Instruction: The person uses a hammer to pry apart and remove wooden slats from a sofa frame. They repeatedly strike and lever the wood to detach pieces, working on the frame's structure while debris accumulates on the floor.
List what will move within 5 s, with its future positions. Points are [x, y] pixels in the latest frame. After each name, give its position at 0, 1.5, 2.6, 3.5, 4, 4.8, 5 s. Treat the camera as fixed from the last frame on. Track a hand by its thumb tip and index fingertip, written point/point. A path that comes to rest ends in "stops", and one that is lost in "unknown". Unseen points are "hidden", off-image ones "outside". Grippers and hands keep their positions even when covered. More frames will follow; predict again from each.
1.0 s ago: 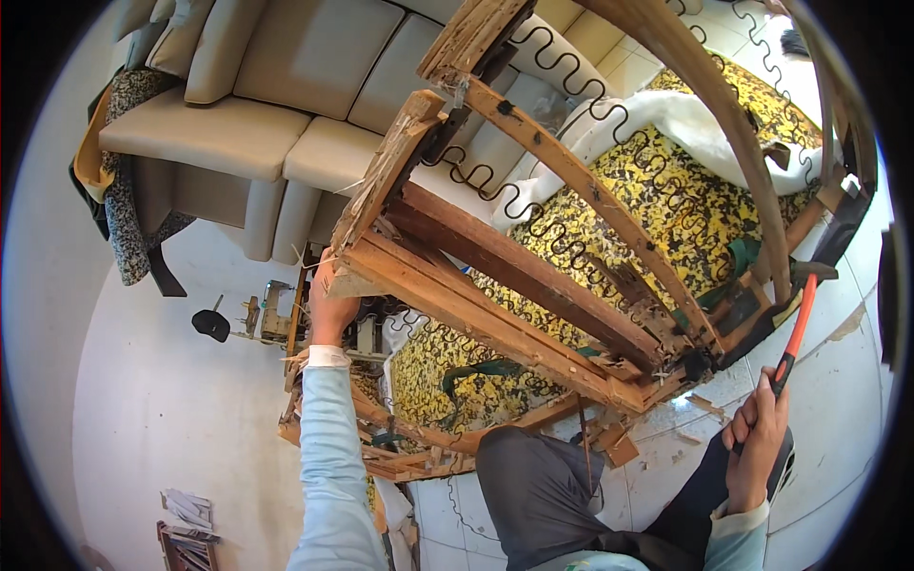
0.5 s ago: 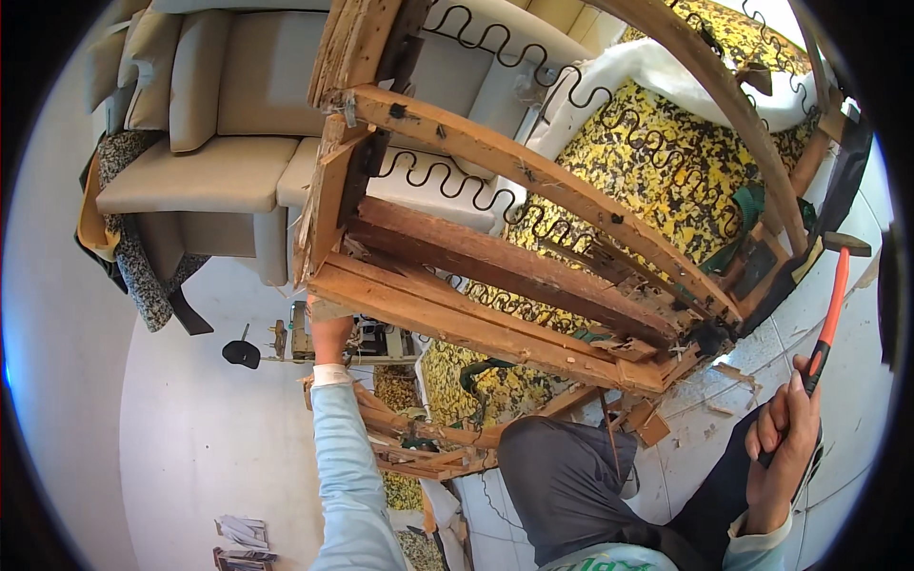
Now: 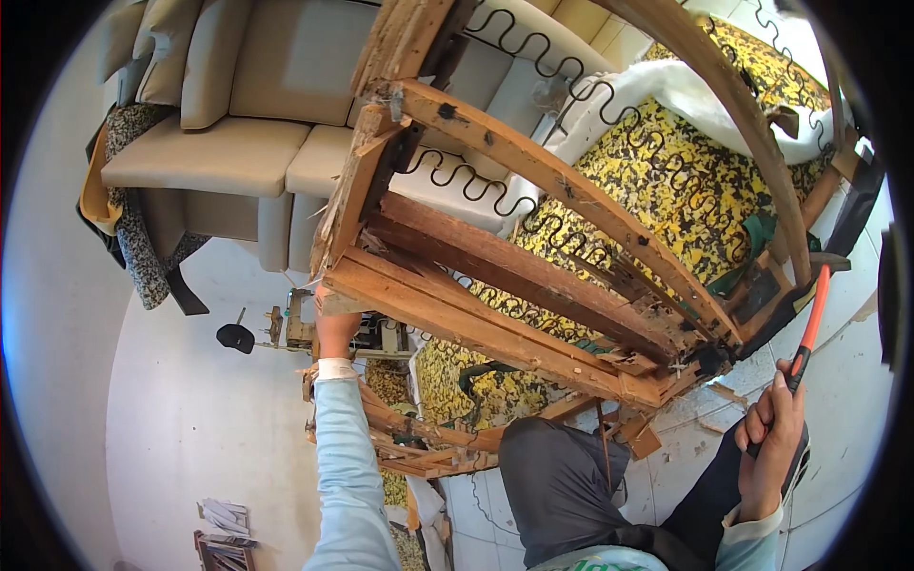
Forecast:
hammer with orange handle: [810, 331] [568, 241] [464, 208] [715, 280] [721, 276] [718, 264] [704, 275]
thin broken wooden slat: [347, 183] [347, 183] [347, 183] [360, 169] [364, 174] [309, 158] [303, 132]
left hand: [356, 290]/[351, 282] [372, 256]/[361, 262] [367, 266]/[358, 259] [331, 229]/[335, 213] [346, 243]/[338, 237] [256, 166]/[261, 158] [236, 105]/[244, 109]
right hand: [786, 373]/[779, 360] [540, 297]/[538, 267] [514, 294]/[534, 283] [690, 333]/[686, 340] [698, 324]/[691, 329] [690, 323]/[693, 316] [682, 328]/[688, 314]

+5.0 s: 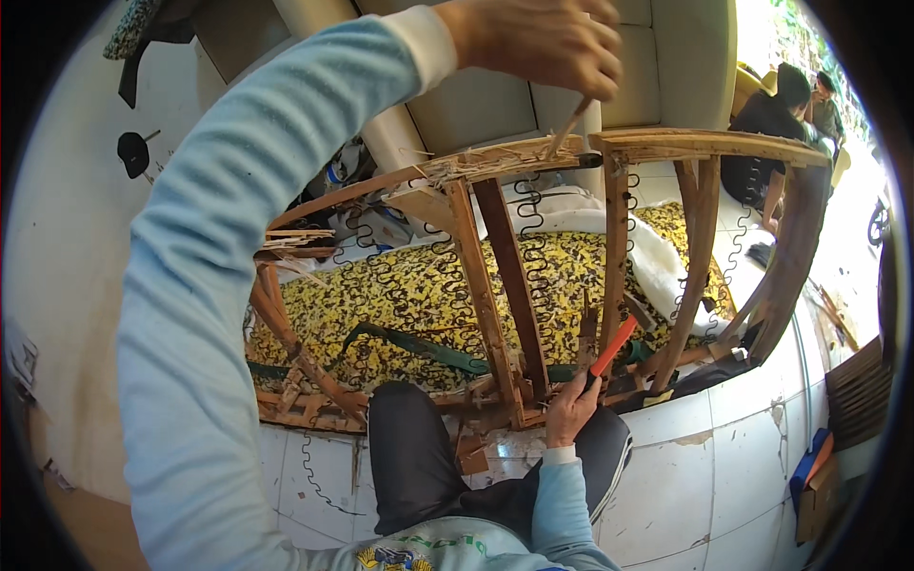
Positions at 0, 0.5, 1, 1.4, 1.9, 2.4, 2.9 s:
hammer with orange handle: [613, 350] [596, 363] [582, 345] [576, 383] [571, 385] [576, 378] [569, 382]
thin broken wooden slat: [574, 118] [483, 177] hidden hidden hidden hidden hidden
left hand: [606, 85]/[597, 85] [422, 194]/[413, 196] [433, 179]/[423, 132] [432, 177]/[427, 145] [399, 188]/[414, 181] [397, 192]/[411, 191] [409, 182]/[408, 171]
right hand: [586, 372]/[587, 368] [569, 380]/[568, 376] [557, 380]/[555, 378] [560, 415]/[563, 415] stops

